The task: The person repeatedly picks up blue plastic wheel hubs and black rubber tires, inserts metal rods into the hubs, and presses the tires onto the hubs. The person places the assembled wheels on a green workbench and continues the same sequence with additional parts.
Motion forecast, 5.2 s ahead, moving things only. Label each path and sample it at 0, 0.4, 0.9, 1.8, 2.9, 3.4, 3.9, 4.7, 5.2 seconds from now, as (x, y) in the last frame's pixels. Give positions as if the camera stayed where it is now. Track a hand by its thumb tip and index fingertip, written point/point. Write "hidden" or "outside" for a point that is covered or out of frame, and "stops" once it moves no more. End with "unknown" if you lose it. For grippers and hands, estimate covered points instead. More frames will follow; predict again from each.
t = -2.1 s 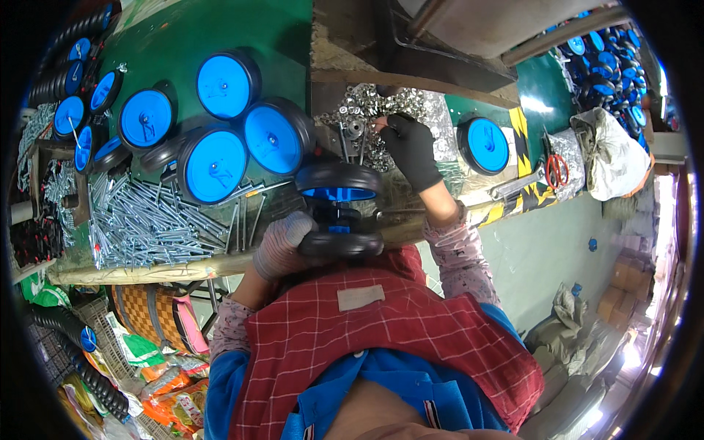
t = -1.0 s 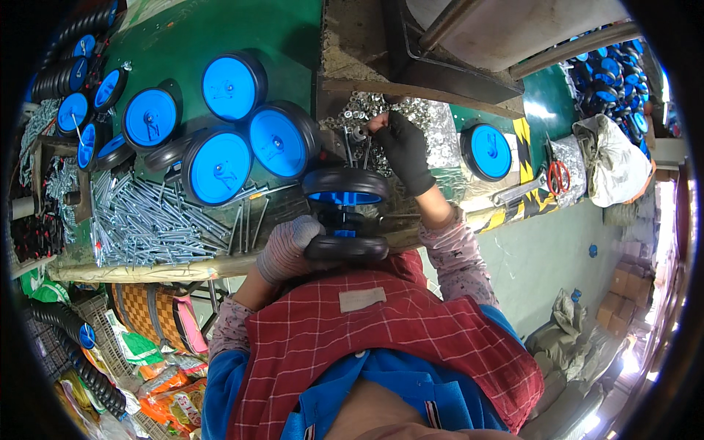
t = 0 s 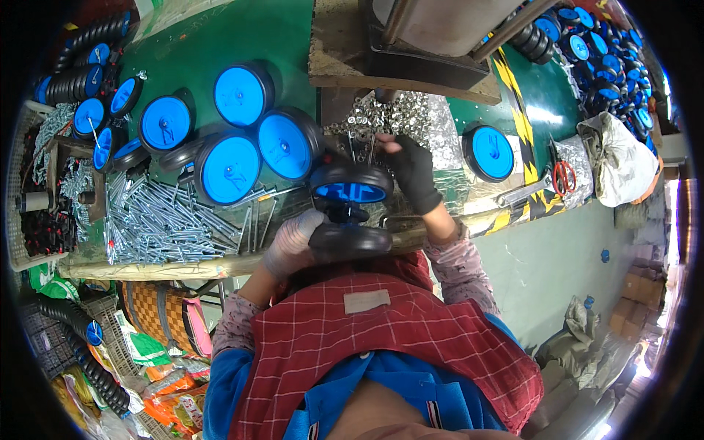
blue and black double-wheel assembly: (351, 212) (368, 124) (368, 127) hidden hidden hidden hidden hidden hidden
blue wheel with axle and black bracket: (288, 144) (288, 144) (288, 144) (300, 168) (366, 251) (350, 254) (342, 248) (343, 230) (375, 122)
blue wheel with black tire: (488, 153) (488, 153) (488, 153) (488, 153) (381, 175) (355, 198) (348, 194) (348, 182) (364, 163)
left hand: (340, 256)/(328, 225) (356, 104)/(341, 98) (349, 102)/(347, 85) (278, 168)/(289, 132) (343, 271)/(338, 233) (336, 265)/(328, 243) (332, 269)/(322, 243) (336, 249)/(322, 209) (356, 99)/(342, 92)
right hand: (379, 153)/(379, 143) (390, 127)/(387, 114) (384, 129)/(382, 114) (521, 127)/(519, 104) (424, 173)/(398, 152) (387, 158)/(383, 155) (388, 133)/(386, 127) (385, 144)/(377, 144) (388, 127)/(381, 116)

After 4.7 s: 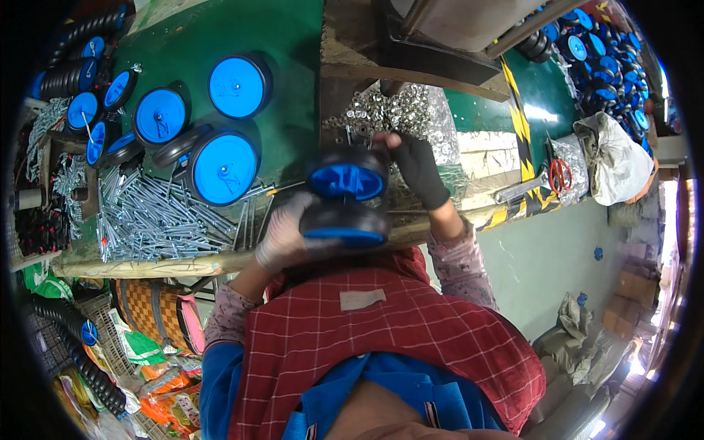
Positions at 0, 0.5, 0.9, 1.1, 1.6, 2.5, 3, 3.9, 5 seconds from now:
blue wheel with axle and black bracket: (344, 225) (370, 112) (394, 150) (605, 62) hidden hidden hidden hidden hidden
blue wheel with black tire: (348, 176) (362, 157) (539, 89) (578, 79) hidden hidden hidden hidden hidden
blue wheel with axle and black bracket: (239, 87) (239, 87) (239, 87) (239, 87) (256, 115) (370, 240) (356, 238) (344, 242) (368, 129)
blue wheel with black tire: (476, 68) (476, 68) (476, 68) (476, 68) (472, 61) (416, 181) (370, 180) (343, 180) hidden
left hand: (335, 244)/(321, 203) (359, 92)/(343, 85) (334, 125)/(338, 102) (258, 102)/(257, 44) (250, 119)/(247, 79) (356, 268)/(347, 219) (351, 261)/(342, 223) (331, 253)/(321, 230) (348, 113)/(346, 93)
right hand: (385, 138)/(377, 138) (387, 122)/(380, 110) (437, 123)/(436, 105) (586, 104)/(589, 97) (461, 75)/(468, 83) (404, 158)/(411, 158) (378, 195)/(381, 167) (376, 124)/(372, 126) (389, 131)/(384, 117)

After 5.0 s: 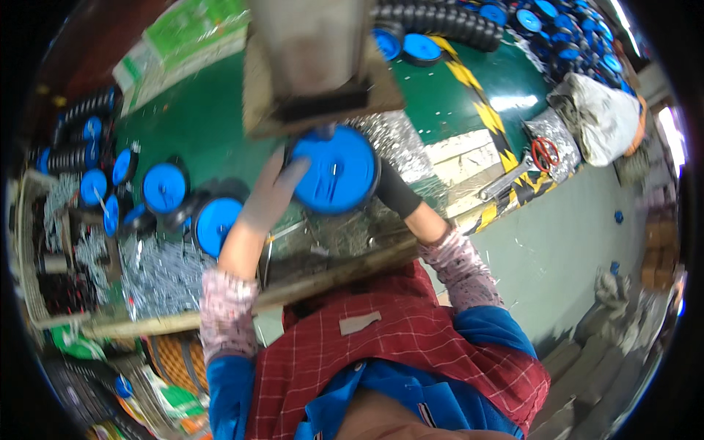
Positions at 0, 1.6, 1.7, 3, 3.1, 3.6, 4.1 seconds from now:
blue wheel with axle and black bracket: (219, 225) (360, 284) (358, 284) (335, 279) stops
blue wheel with black tire: (385, 44) (355, 217) (353, 218) (305, 223) (305, 223) (308, 222) (311, 224)
left hand: (305, 161)/(303, 143) (353, 304)/(336, 273) (352, 303)/(334, 272) (332, 299)/(315, 277) stops
right hand: (355, 165)/(350, 153) (373, 202)/(380, 183) (371, 204)/(378, 182) (356, 162)/(352, 160) (356, 162)/(352, 160) (352, 163)/(350, 162) (344, 165)/(341, 162)

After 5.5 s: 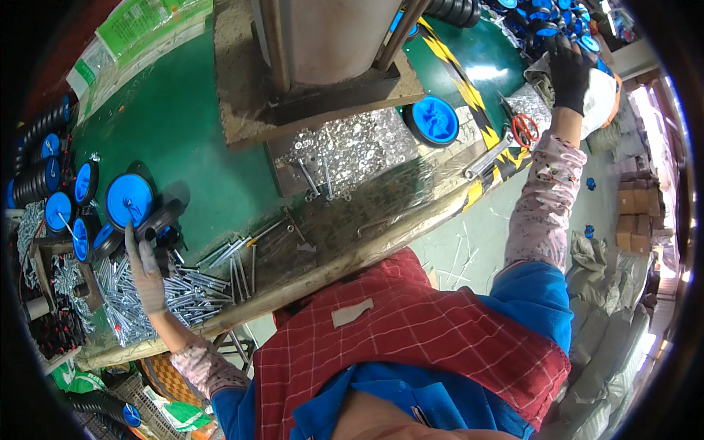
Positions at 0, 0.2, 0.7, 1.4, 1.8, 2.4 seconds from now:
blue wheel with black tire: (433, 120) (433, 120) (366, 186) (333, 235) (323, 229) (322, 225)
blue wheel with axle and black bracket: (161, 221) (168, 223) (375, 287) (343, 292) (331, 284) (331, 278)
left hand: (144, 240)/(129, 223) (171, 236)/(162, 223) (349, 294)/(350, 268) (334, 300)/(322, 280) (325, 302)/(310, 277) (326, 291)/(305, 264)
right hand: (552, 50)/(546, 41) (463, 102)/(469, 100) (391, 172)/(396, 163) (358, 239)/(352, 213) (349, 175)/(347, 169) (334, 165)/(326, 159)

